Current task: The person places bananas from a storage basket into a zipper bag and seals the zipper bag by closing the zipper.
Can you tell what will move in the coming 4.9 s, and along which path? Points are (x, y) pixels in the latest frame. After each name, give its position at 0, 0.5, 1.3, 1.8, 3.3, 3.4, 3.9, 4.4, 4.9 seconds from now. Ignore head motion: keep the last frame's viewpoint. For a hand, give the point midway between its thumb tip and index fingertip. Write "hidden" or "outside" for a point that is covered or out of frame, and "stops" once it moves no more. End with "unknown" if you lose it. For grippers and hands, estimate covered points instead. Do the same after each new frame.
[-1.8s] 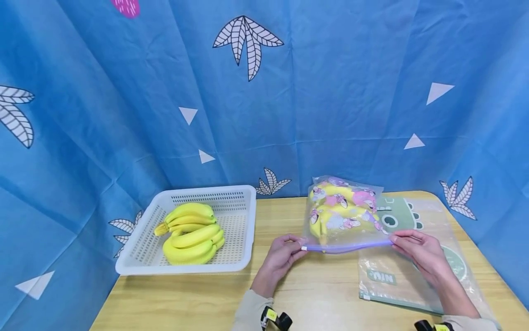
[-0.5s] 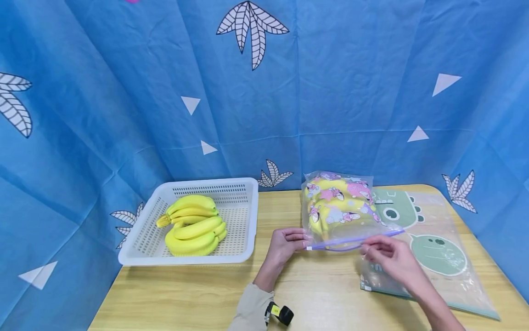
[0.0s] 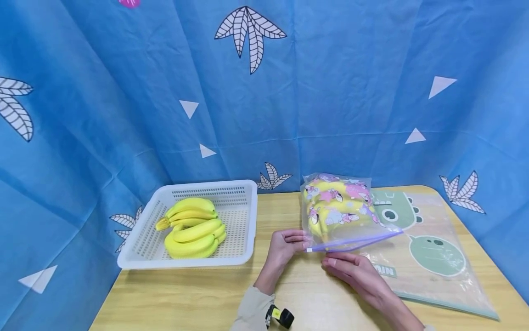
right hand: (326, 259) (317, 254) (314, 251) (313, 252) (326, 245) (331, 248) (316, 264) (316, 253) (314, 253)

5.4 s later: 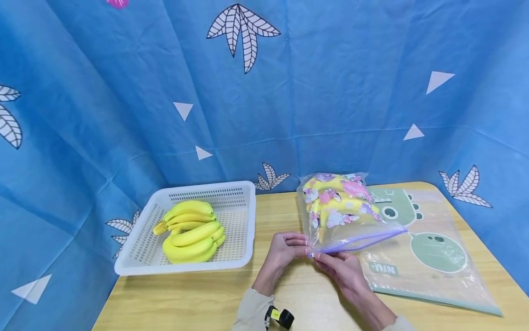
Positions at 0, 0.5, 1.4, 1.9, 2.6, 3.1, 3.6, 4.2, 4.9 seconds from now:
left hand: (307, 246) (307, 248) (307, 251) (302, 247) (306, 243) (297, 241) (297, 242) (293, 240) (290, 243)
right hand: (315, 254) (316, 252) (314, 251) (324, 250) (319, 252) (325, 252) (351, 251) (384, 249) (385, 248)

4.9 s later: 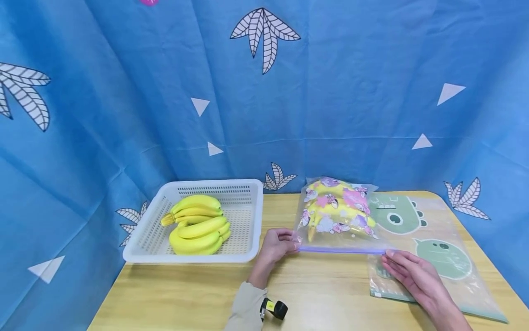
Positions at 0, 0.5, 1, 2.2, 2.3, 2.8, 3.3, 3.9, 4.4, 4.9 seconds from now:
green cartoon zipper bag: (424, 249) (424, 249) (424, 249) (440, 237) (444, 239) (457, 223) (473, 205) (383, 206) (374, 216) (374, 226)
left hand: (295, 244) (288, 241) (295, 236) (351, 242) (357, 245) (383, 252) (388, 247) (361, 223) (348, 228) (334, 223)
right hand: (389, 254) (378, 246) (403, 263) (460, 257) (470, 255) unknown

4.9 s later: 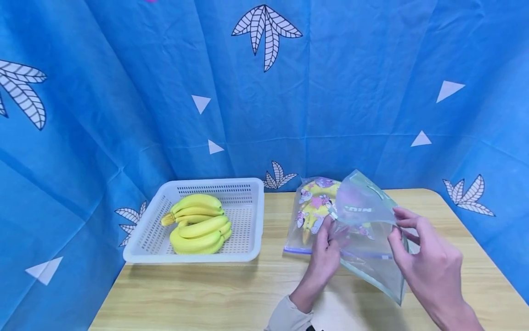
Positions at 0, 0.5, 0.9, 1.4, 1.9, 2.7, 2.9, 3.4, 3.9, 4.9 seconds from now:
green cartoon zipper bag: (372, 230) (373, 227) (371, 224) (376, 212) (376, 204) (370, 203) (369, 204) stops
yellow banana bunch: (200, 235) (200, 235) (200, 235) (200, 235) (200, 235) (200, 235) (200, 235) (206, 235) (220, 214) (236, 192)
left hand: (332, 225) (333, 224) (327, 212) (323, 205) (316, 206) (222, 210) (213, 216) (199, 234) (211, 211) (214, 183)
right hand: (395, 228) (400, 206) (382, 196) (380, 173) (376, 166) (374, 167) (374, 168) (375, 171) stops

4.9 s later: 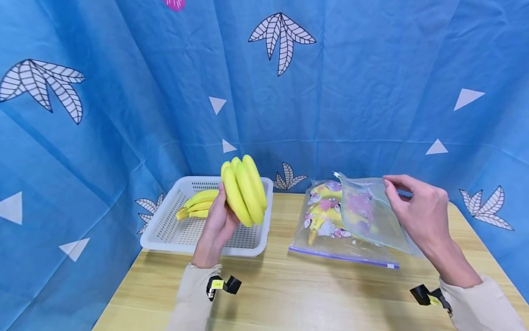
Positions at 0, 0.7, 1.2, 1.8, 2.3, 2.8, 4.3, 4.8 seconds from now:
green cartoon zipper bag: (377, 213) (377, 215) (376, 216) (379, 221) (373, 225) (373, 223) (377, 209) (371, 210)
yellow banana bunch: (244, 190) (254, 189) (286, 198) (327, 219) (339, 224) (357, 233) (371, 209) (372, 212)
left hand: (225, 180) (244, 196) (270, 200) (315, 222) (332, 232) (352, 244) (382, 226) (349, 227)
right hand: (383, 181) (384, 182) (383, 182) (380, 188) (377, 201) (375, 206) (384, 209) (398, 191)

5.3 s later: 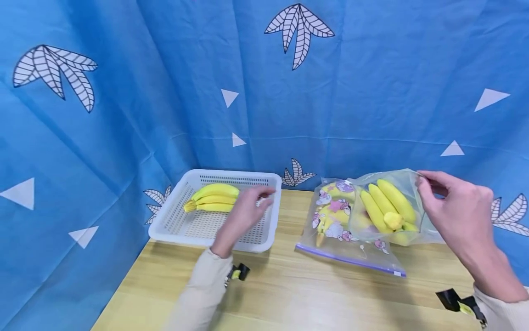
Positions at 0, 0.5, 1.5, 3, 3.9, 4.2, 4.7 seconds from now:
yellow banana bunch: (388, 211) (390, 211) (391, 212) (392, 215) (402, 209) (398, 211) (398, 221)
yellow banana bunch with green tips: (214, 198) (214, 198) hidden (265, 189) (368, 202) (358, 197) (371, 198)
left hand: (271, 196) (224, 183) unknown
right hand: (419, 175) (416, 175) (419, 178) (417, 189) (412, 191) stops

